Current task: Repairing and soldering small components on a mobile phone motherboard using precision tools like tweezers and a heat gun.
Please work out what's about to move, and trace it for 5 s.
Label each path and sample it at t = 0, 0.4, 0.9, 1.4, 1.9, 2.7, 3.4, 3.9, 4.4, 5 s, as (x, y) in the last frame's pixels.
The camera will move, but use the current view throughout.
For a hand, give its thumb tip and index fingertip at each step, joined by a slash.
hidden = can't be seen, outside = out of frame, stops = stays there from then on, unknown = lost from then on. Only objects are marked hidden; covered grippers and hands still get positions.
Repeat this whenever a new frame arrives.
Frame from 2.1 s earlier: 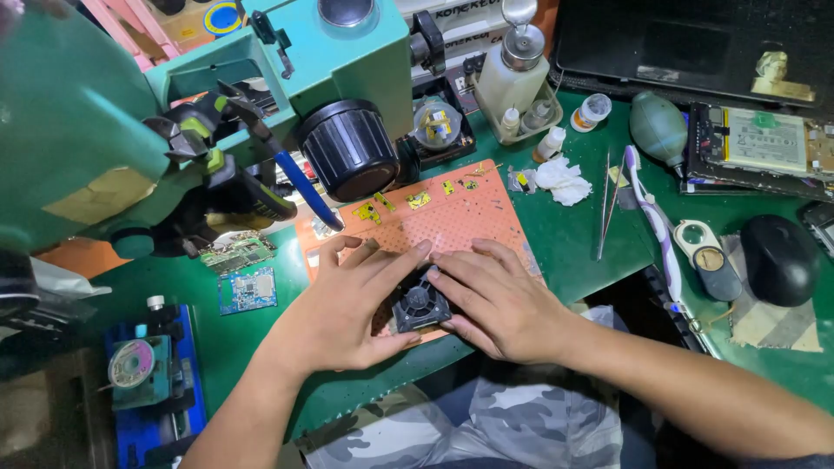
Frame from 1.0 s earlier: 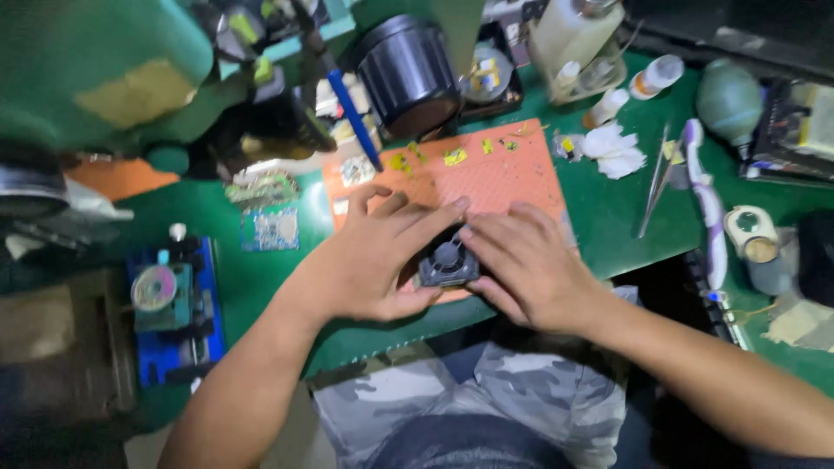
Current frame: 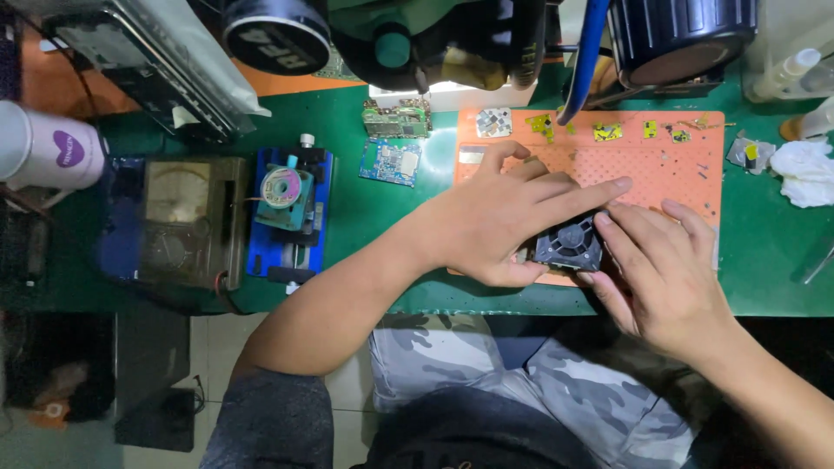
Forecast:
small black cooling fan: (569, 244) (568, 243) (573, 244) (358, 272) (301, 81) (315, 89) stops
black phone motherboard with copper shield: hidden hidden hidden (581, 237) (581, 237) (581, 237) (577, 237) (569, 245) (567, 227) (571, 230)
metal tweezers: (820, 266) (820, 266) (820, 266) (820, 266) (820, 266) (820, 266) outside (696, 350) (669, 353) (652, 325)
left hand: (575, 287)/(620, 188) (575, 286)/(621, 189) (577, 283)/(625, 194) (305, 272)/(395, 248) (319, 98)/(304, 58) (481, 311)/(497, 277) (536, 254)/(598, 203) (540, 243)/(642, 218) (533, 243)/(621, 168) (538, 243)/(628, 170)
right hand: (587, 272)/(603, 220) (590, 272)/(603, 220) (589, 274)/(606, 221) (616, 240)/(629, 206) (597, 246)/(613, 220) (595, 248)/(612, 212) outside (669, 344)/(672, 317) (642, 326)/(642, 311) (624, 304)/(626, 291)

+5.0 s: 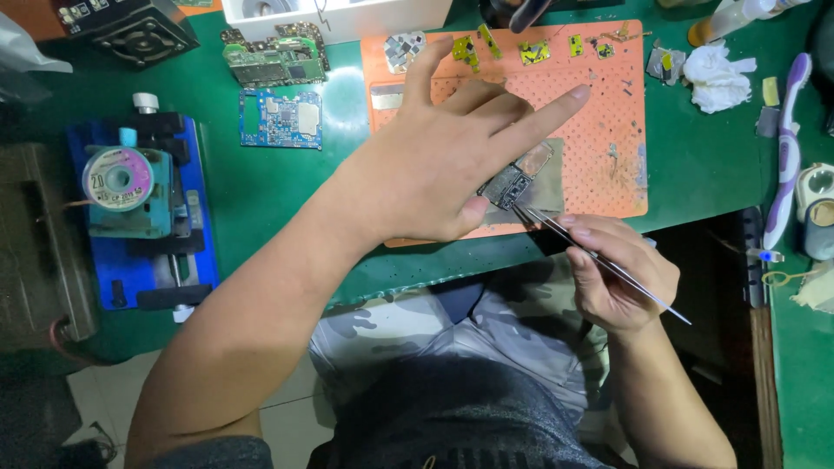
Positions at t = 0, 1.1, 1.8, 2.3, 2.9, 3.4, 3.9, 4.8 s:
metal tweezers: (602, 263) (598, 261) (602, 261) (691, 218) (708, 207) (651, 247) (698, 263) (730, 244)
left hand: (478, 199)/(575, 100) (476, 197)/(584, 95) (477, 189)/(584, 94) (477, 209)/(580, 99) (491, 207)/(580, 89) (502, 215)/(578, 79) (496, 217)/(560, 75) (489, 216)/(551, 77)
right hand: (576, 248)/(574, 233) (572, 246)/(569, 236) (574, 247)/(575, 235) (692, 213)/(675, 202) (716, 205)/(697, 195) (617, 234)/(618, 222) (673, 259)/(669, 239) (700, 238)/(706, 219)

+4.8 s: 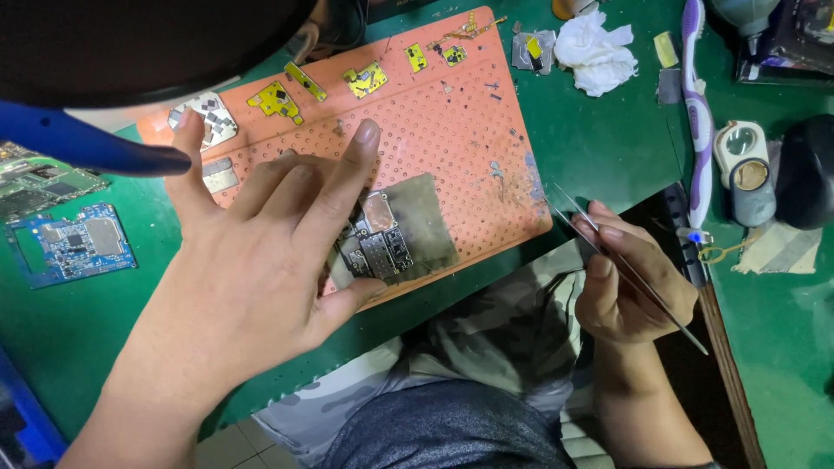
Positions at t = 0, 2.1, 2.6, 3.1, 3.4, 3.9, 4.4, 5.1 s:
black phone motherboard with copper shield: (375, 241) (352, 250) stops
metal tweezers: (628, 271) (202, 345) (186, 357) (175, 346) (220, 373) (270, 376) (280, 367) (278, 364)
black soldering iron with green collar: hidden hidden hidden (619, 272) (500, 319) (509, 319) stops
left hand: (362, 291)/(364, 136) (312, 328)/(326, 280) (298, 310)/(329, 283) (304, 312)/(308, 275) (329, 317)/(330, 305) (344, 313)/(336, 300) (343, 300)/(340, 291) (343, 303)/(337, 293)

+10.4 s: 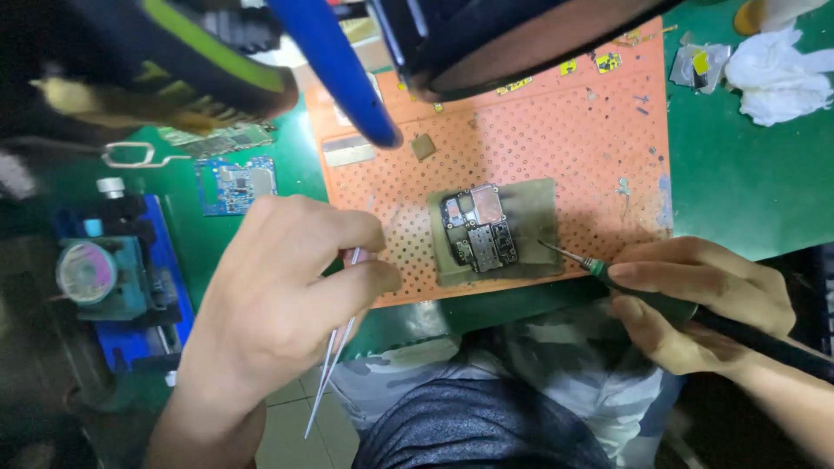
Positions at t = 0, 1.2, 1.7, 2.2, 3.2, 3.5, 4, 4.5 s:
metal tweezers: (335, 341) (244, 244) stops
black soldering iron with green collar: (684, 310) (633, 346) (623, 346) stops
left hand: (380, 254)/(376, 277) (461, 277)/(495, 195) (451, 271)/(489, 200) (450, 269)/(487, 198) (460, 275)/(484, 195) (456, 277)/(472, 209) (450, 276)/(467, 213) (437, 271)/(468, 217)
right hand: (618, 298)/(619, 273) (570, 323)/(576, 301) (565, 324)/(564, 298) (567, 322)/(563, 297) (566, 319)/(567, 297) (566, 316)/(565, 297) (562, 312)/(559, 297) (565, 318)/(561, 299)

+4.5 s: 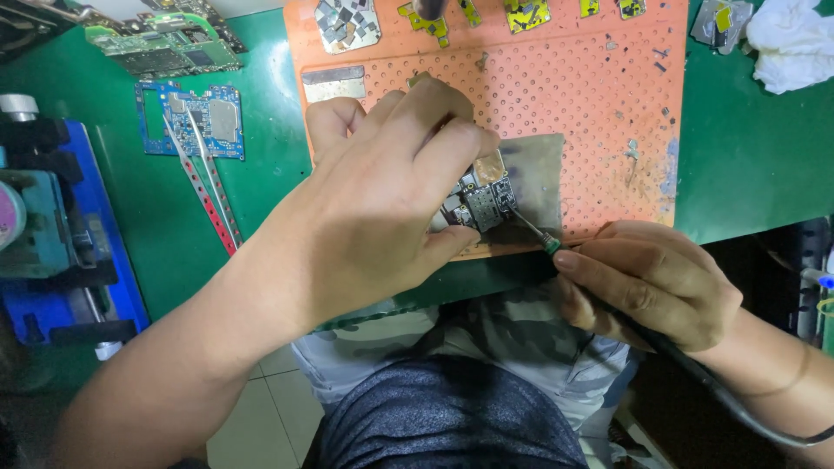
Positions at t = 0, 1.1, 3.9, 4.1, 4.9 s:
black phone motherboard with copper shield: (477, 194) (478, 194) (519, 197) (521, 217) (533, 211)
metal tweezers: (203, 181) (203, 181) (203, 181) (203, 181) (219, 197)
left hand: (432, 228)/(476, 163) (441, 229)/(479, 170) (545, 192)/(545, 172) (560, 322)/(572, 302) outside

